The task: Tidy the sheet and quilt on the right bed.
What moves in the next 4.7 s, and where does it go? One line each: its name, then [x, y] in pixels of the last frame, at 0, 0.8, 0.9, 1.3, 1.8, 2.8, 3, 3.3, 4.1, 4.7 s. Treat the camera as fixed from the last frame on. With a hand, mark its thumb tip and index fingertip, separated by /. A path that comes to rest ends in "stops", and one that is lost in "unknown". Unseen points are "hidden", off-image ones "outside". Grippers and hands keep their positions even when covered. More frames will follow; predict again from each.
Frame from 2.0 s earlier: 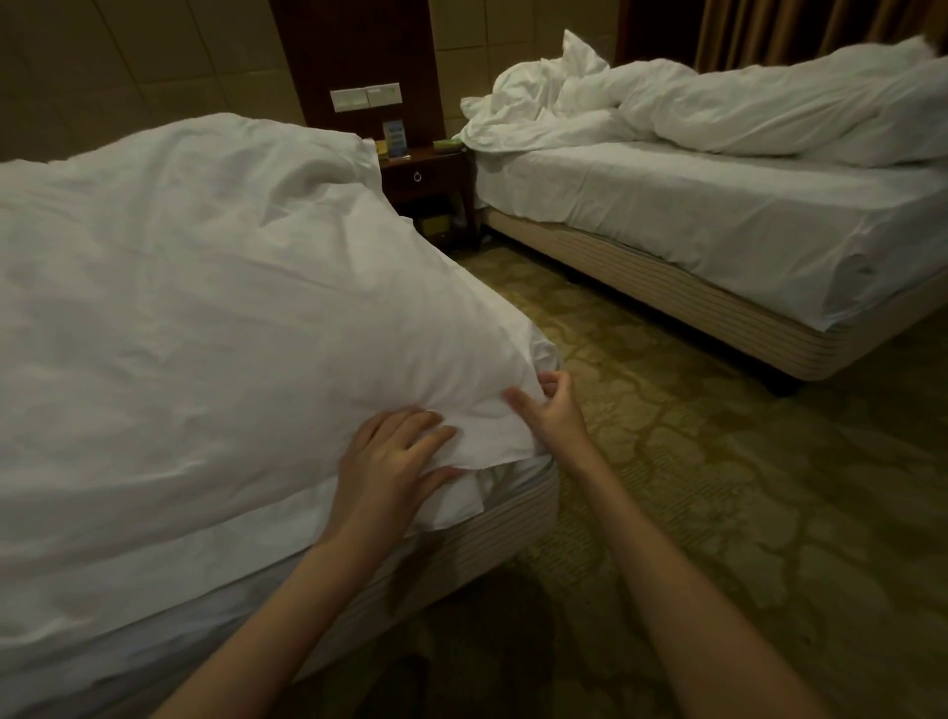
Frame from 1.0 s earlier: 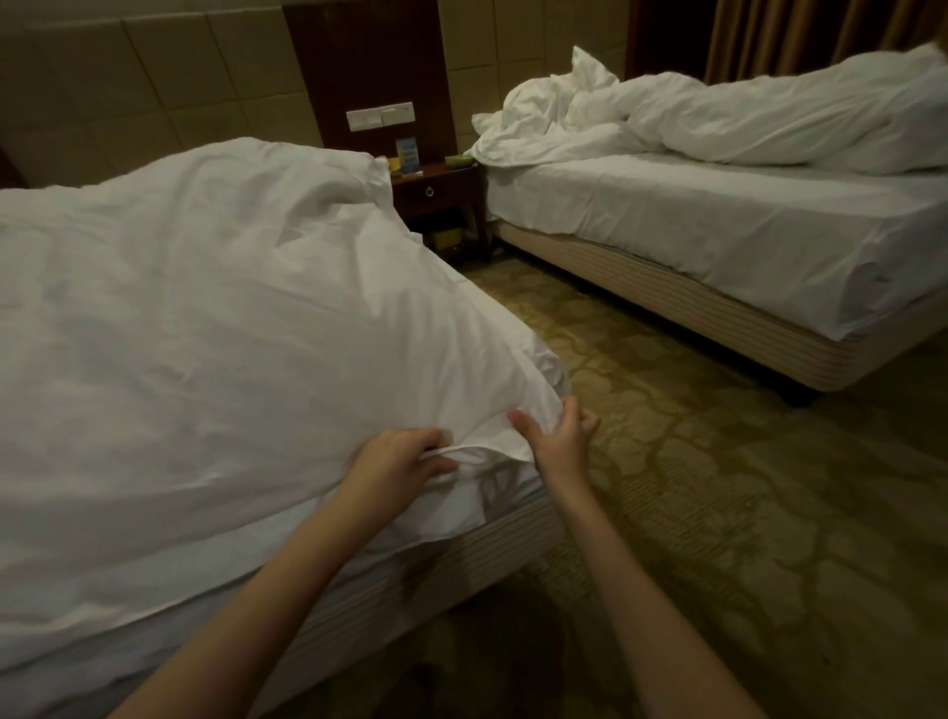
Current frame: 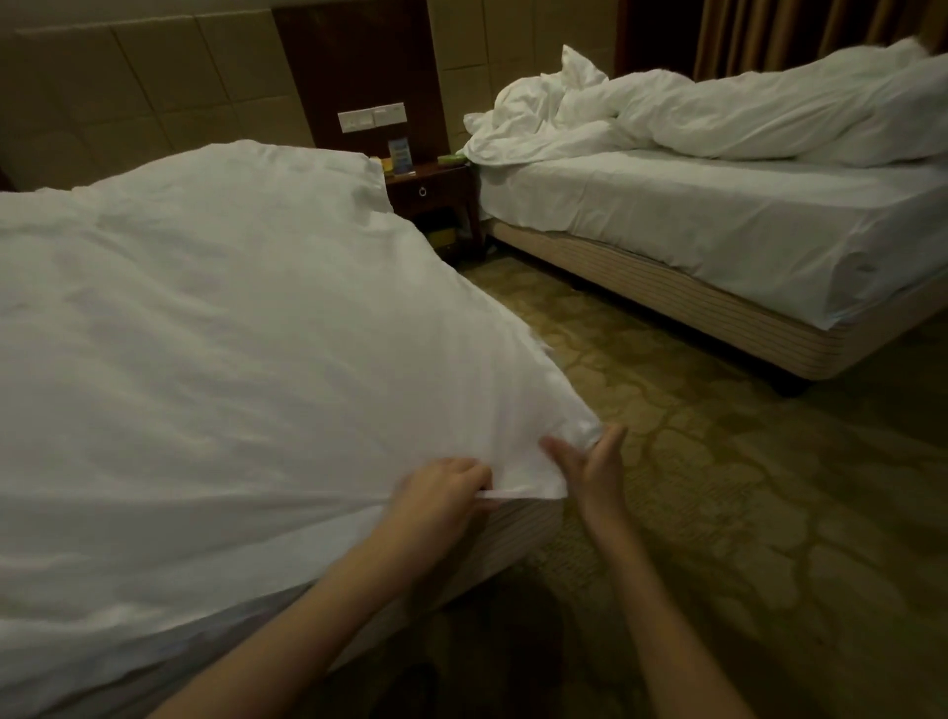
white quilt: [215, 326] [205, 337] [184, 338] [184, 338] [184, 338] [132, 332] [127, 336] [109, 356] [126, 359] [87, 379]
left hand: [505, 492]/[481, 495] [460, 518]/[462, 508] [430, 517]/[439, 500] [111, 554]/[140, 490] outside outside outside outside outside unknown
right hand: [538, 436]/[586, 426] [477, 433]/[524, 378] [475, 426]/[517, 373] [316, 442]/[327, 373] outside outside outside outside outside outside

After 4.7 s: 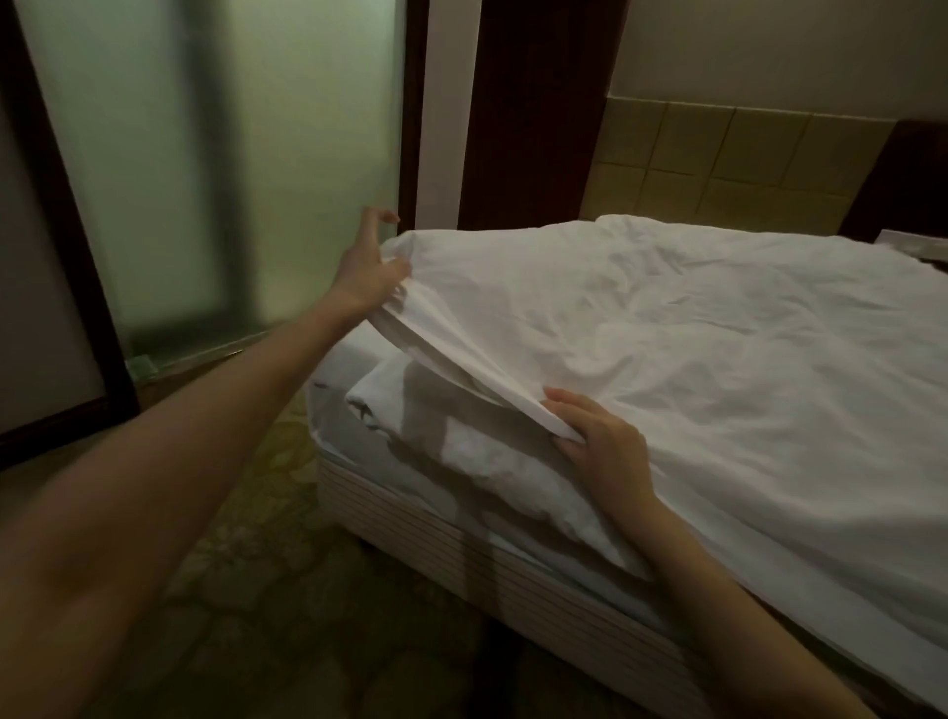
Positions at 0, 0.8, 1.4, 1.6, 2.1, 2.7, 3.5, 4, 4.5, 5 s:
white quilt: [711, 378] [676, 365] [665, 363] [722, 372] stops
left hand: [406, 260]/[395, 222] [411, 304]/[404, 291] [407, 382]/[387, 383] [409, 368]/[396, 351] [589, 413]/[585, 374] [575, 428]/[575, 398] [631, 179]/[628, 182] [581, 178]/[575, 180] [521, 142]/[533, 143] [486, 137]/[502, 140]
right hand: [545, 425]/[534, 407] [502, 397]/[504, 347] [488, 449]/[496, 405] [504, 438]/[508, 409] [686, 452]/[689, 429] [685, 457]/[681, 426] [788, 196]/[774, 196] [690, 193]/[685, 194] [600, 160]/[613, 164] [535, 150]/[554, 154]

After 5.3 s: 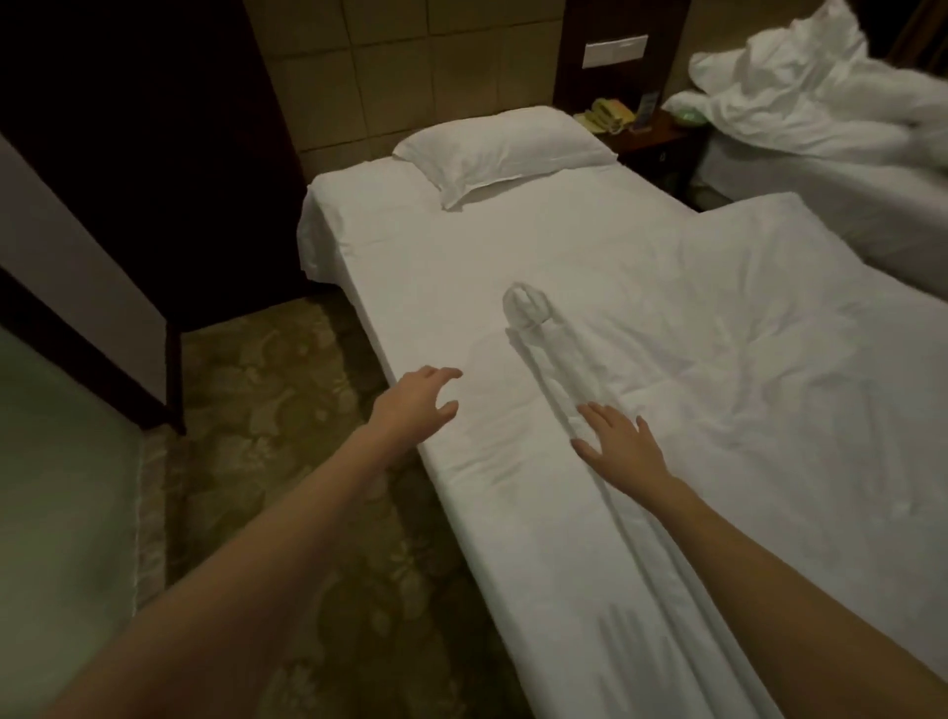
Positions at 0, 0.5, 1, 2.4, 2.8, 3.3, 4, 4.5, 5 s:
white quilt: [785, 437] [785, 437] [785, 437] [720, 399] [706, 390] [691, 388] [670, 361] [620, 359] [620, 372]
left hand: [457, 396]/[460, 366] [486, 315]/[495, 295] [516, 295]/[522, 274] [499, 318]/[505, 306] [499, 314]/[514, 291] [500, 317]/[516, 299] [466, 306]/[476, 299] [414, 323]/[425, 316] [458, 322]/[469, 300]
right hand: [574, 437]/[580, 402] [537, 364]/[554, 342] [519, 314]/[546, 299] [515, 330]/[544, 317] [511, 322]/[537, 317] [525, 322]/[538, 316] [493, 318]/[496, 314] [446, 334]/[453, 331] [454, 348]/[470, 340]

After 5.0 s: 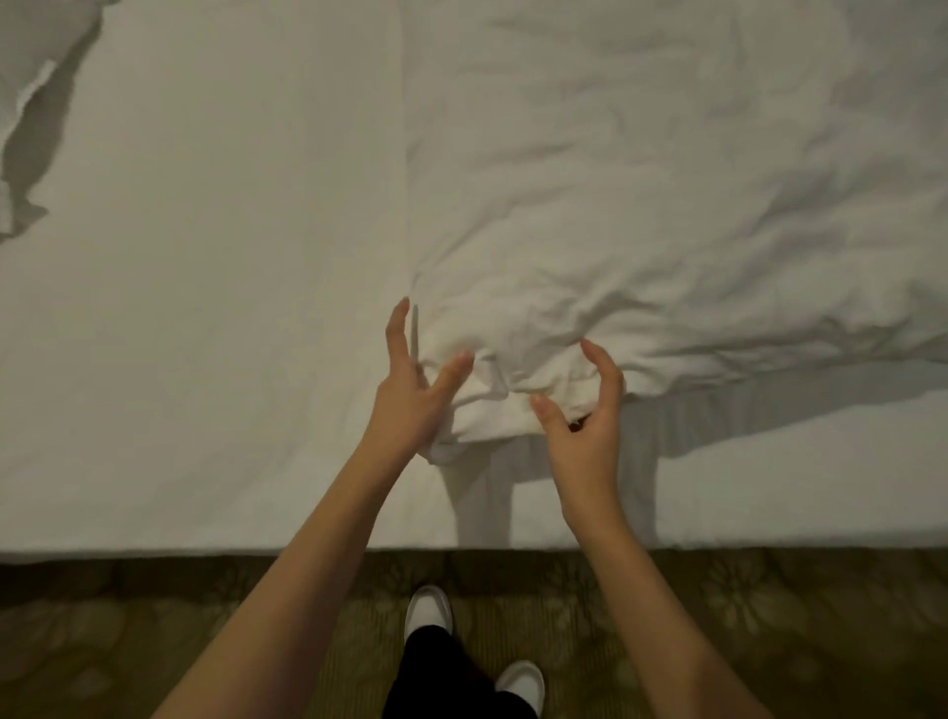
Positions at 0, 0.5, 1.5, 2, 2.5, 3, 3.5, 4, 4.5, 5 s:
white quilt: [718, 163] [715, 140] [715, 140] [715, 140] [706, 157] [665, 200] stops
left hand: [474, 347]/[406, 297] [455, 359]/[457, 285] [563, 224]/[559, 193] [760, 382]/[786, 377] [709, 354]/[713, 322] [747, 416]/[733, 417] [697, 320]/[677, 271] [609, 201]/[612, 159] [557, 88]/[566, 55] outside
right hand: [536, 390]/[582, 343] [604, 404]/[620, 364] [624, 231]/[626, 223] [825, 403]/[863, 361] [792, 365]/[803, 313] [838, 393]/[813, 395] [778, 263]/[783, 216] [702, 198]/[710, 176] [629, 84]/[637, 62] outside

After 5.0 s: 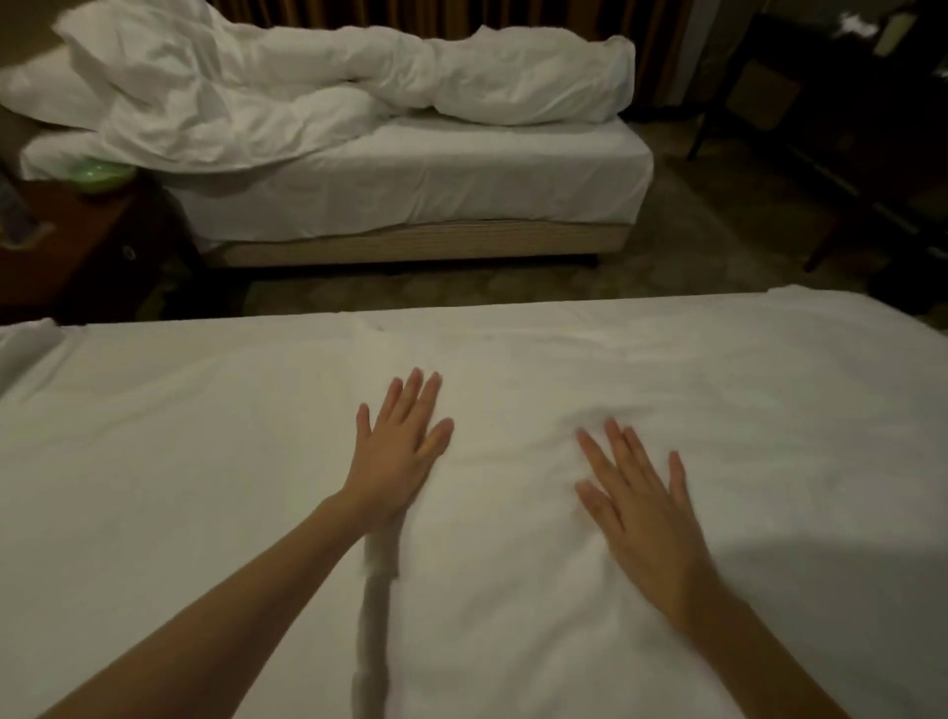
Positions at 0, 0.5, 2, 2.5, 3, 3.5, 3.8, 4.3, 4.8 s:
white quilt: [711, 489] [577, 441] [650, 545] stops
left hand: [447, 420]/[436, 370] [412, 354]/[403, 352] [745, 480]/[749, 434] [875, 631]/[872, 568] [830, 653]/[835, 598] outside/[843, 689] outside outside outside
right hand: [592, 485]/[586, 422] [461, 363]/[487, 347] [846, 503]/[849, 465] outside outside outside outside outside outside

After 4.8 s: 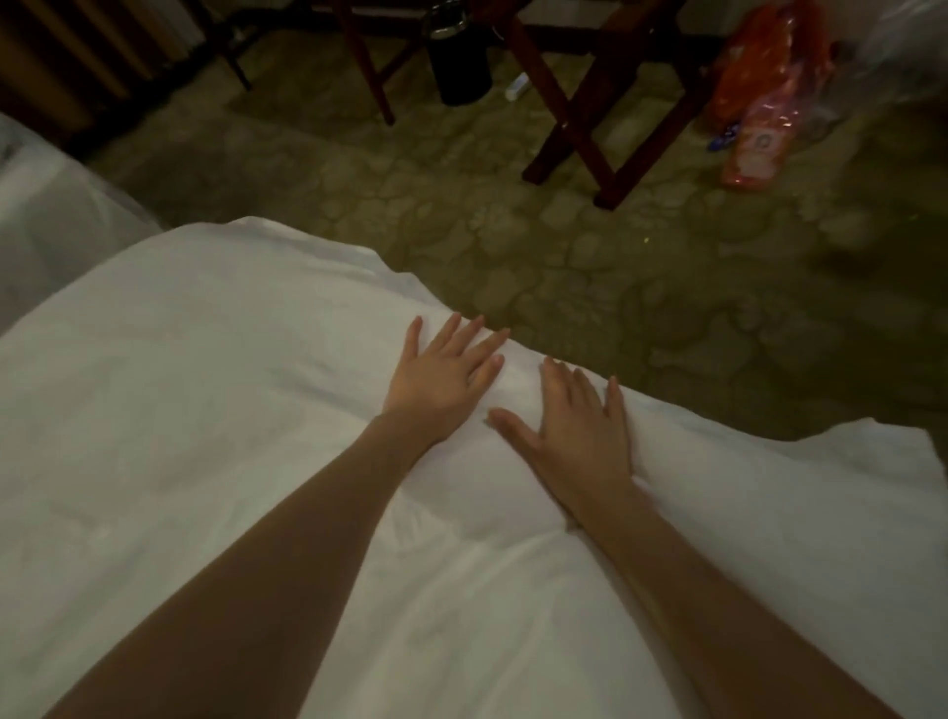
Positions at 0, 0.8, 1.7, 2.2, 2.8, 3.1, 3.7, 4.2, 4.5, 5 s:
white quilt: [355, 556] [355, 556] [346, 572] [349, 564] [353, 567] [352, 568] [347, 574] [367, 578] [321, 597] outside
left hand: [494, 354]/[505, 322] [498, 343]/[500, 328] [515, 365]/[489, 383] [506, 385]/[478, 380] [493, 412]/[492, 398] [500, 416]/[494, 401] [503, 408]/[493, 363] [497, 379]/[474, 323] [382, 440]/[351, 341] outside
right hand: [492, 409]/[544, 353] [491, 386]/[540, 346] [477, 400]/[514, 393] [481, 411]/[516, 365] [479, 414]/[516, 379] [479, 417]/[510, 392] [482, 417]/[522, 370] [481, 390]/[532, 318] [348, 474]/[414, 312] outside

